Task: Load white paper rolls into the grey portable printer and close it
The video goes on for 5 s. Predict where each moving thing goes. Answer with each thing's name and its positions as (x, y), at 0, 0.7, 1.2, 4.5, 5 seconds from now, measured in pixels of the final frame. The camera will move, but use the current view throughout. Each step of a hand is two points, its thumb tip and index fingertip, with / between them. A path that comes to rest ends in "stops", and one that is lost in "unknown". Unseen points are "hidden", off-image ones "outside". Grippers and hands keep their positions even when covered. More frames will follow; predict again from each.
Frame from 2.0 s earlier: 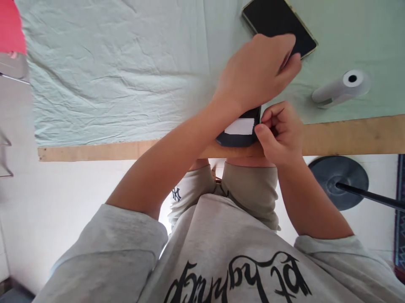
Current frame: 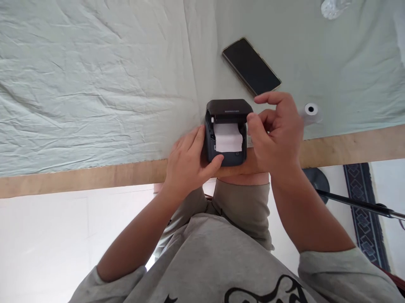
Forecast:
white paper roll with wide black core: (228, 136) (229, 136) (281, 122) hidden (272, 128)
right hand: (248, 115)/(251, 105) (234, 133)/(226, 120) (269, 129)/(268, 115) unknown

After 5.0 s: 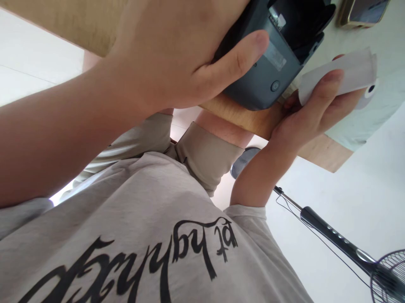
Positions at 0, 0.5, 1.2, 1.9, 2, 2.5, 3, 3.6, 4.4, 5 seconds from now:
grey portable printer: (275, 51) (295, 21) (321, 4) (316, 4) (315, 4) (315, 4) (306, 6) (313, 0) outside (317, 5)
white paper roll with wide black core: (337, 76) (340, 62) (331, 61) stops
white paper roll with narrow core: (368, 92) (368, 92) (368, 92) (339, 93) (343, 93) outside outside outside (290, 34) (290, 43)
left hand: (267, 37)/outside (282, 35)/outside (284, 36)/outside (283, 33)/outside (282, 34)/outside (285, 27)/outside (286, 29)/outside (280, 37)/outside (279, 39)/outside unknown
right hand: (341, 79)/(349, 62) (340, 65)/(360, 49) (314, 99)/(395, 64) (317, 95)/(370, 83) (319, 95)/(373, 87) unknown

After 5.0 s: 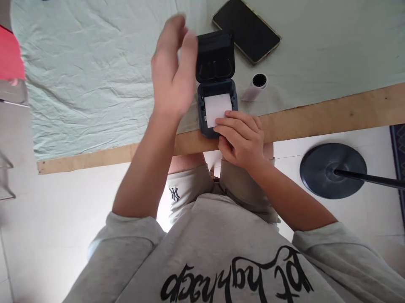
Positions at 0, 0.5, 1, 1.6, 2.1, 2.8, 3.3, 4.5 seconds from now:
grey portable printer: (217, 94) (217, 105) (218, 117) (217, 115) (217, 107) (217, 108) (217, 107) (206, 103)
white paper roll with narrow core: (218, 109) (217, 118) (218, 118) (217, 117) (217, 119) (213, 114) stops
left hand: (187, 17)/(189, 24) outside/(223, 26) (247, 61)/(238, 76) (246, 61)/(235, 81) (218, 23)/(219, 43) (221, 143)/(199, 103) (220, 139)/(203, 102) (214, 134)/(197, 106)
right hand: (224, 135)/(211, 132) (224, 135)/(211, 131) (225, 136)/(214, 132) (224, 135)/(214, 132) (226, 136)/(213, 133) (221, 138)/(227, 101) (216, 137)/(228, 99) (212, 84)/(205, 87)

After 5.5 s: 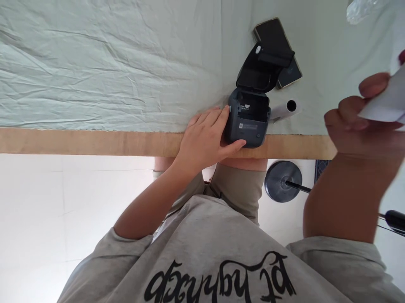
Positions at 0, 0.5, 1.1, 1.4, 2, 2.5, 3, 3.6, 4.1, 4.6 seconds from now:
grey portable printer: (249, 109) (254, 107) (253, 107) (253, 114) (258, 118) (258, 119) (258, 118) (258, 119) (257, 123) (257, 122)
white paper roll with wide black core: (283, 110) (283, 110) (283, 110) (283, 110) (285, 112) (282, 111) (283, 113) (287, 113) (262, 111) (256, 119)
white paper roll with narrow core: (387, 101) (321, 104) stops
left hand: (243, 141)/(228, 109) (244, 142)/(230, 105) (237, 146)/(240, 116) (236, 152)/(241, 123) (240, 147)/(241, 120) stops
right hand: outside/(373, 51) (300, 108)/(311, 101) (294, 121)/(306, 103) (276, 121)/(294, 97) (273, 118)/(292, 94) (273, 120)/(287, 99) (288, 117)/(282, 110) (278, 118)/(285, 115) (257, 119)/(266, 116) (262, 121)/(261, 122)

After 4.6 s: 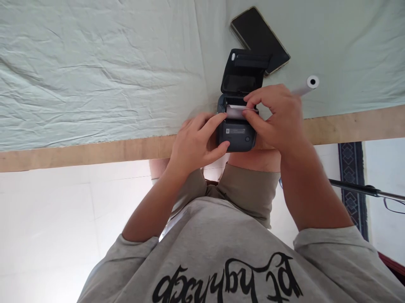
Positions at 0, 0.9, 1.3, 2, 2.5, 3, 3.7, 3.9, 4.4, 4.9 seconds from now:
grey portable printer: (238, 114) (249, 115) (246, 122) (241, 126) (240, 126) (242, 121) (237, 121) stops
white paper roll with wide black core: (239, 111) (242, 124) (243, 132) stops
left hand: (226, 141)/(225, 116) (250, 45)/(239, 72) (273, 62)/(256, 84) (262, 90)/(245, 105) (269, 88)/(248, 108) (247, 69)/(245, 87) (233, 156)/(224, 107) (233, 156)/(223, 109) (232, 153)/(222, 110) (232, 152)/(222, 111)
right hand: (245, 112)/(245, 114) (247, 141)/(242, 140) (250, 139)/(241, 141) (250, 139)/(243, 141) (261, 136)/(256, 129) (274, 117)/(275, 121) (264, 117)/(263, 118) (264, 117)/(265, 119) (263, 118)/(262, 119) (270, 112)/(259, 116)

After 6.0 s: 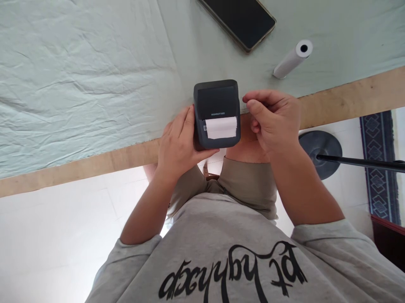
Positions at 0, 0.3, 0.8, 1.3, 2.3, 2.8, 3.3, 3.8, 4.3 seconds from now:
grey portable printer: (217, 114) (217, 114) (217, 114) (218, 115) (216, 110) (212, 110) (213, 108) stops
white paper roll with wide black core: (221, 128) (221, 128) (221, 128) (221, 128) (218, 114) (320, 49) (363, 52) (335, 56) (336, 56)
white paper roll with narrow core: (293, 59) (293, 59) (293, 59) (293, 59) (293, 59) (293, 59) (293, 59) (293, 59) (279, 71)
left hand: (221, 149)/(200, 106) (221, 149)/(200, 107) (220, 148)/(200, 105) (222, 150)/(203, 104) (213, 140)/(200, 107) (200, 146)/(197, 108) (203, 143)/(199, 107) (204, 142)/(200, 107) (205, 140)/(199, 108)
right hand: (245, 99)/(243, 100) (249, 93)/(241, 102) (240, 112)/(236, 87) (237, 112)/(233, 89) (221, 109)/(216, 99) (294, 66)/(267, 38) (323, 66)/(353, 51) (308, 75)/(335, 28) (269, 85)/(270, 51)

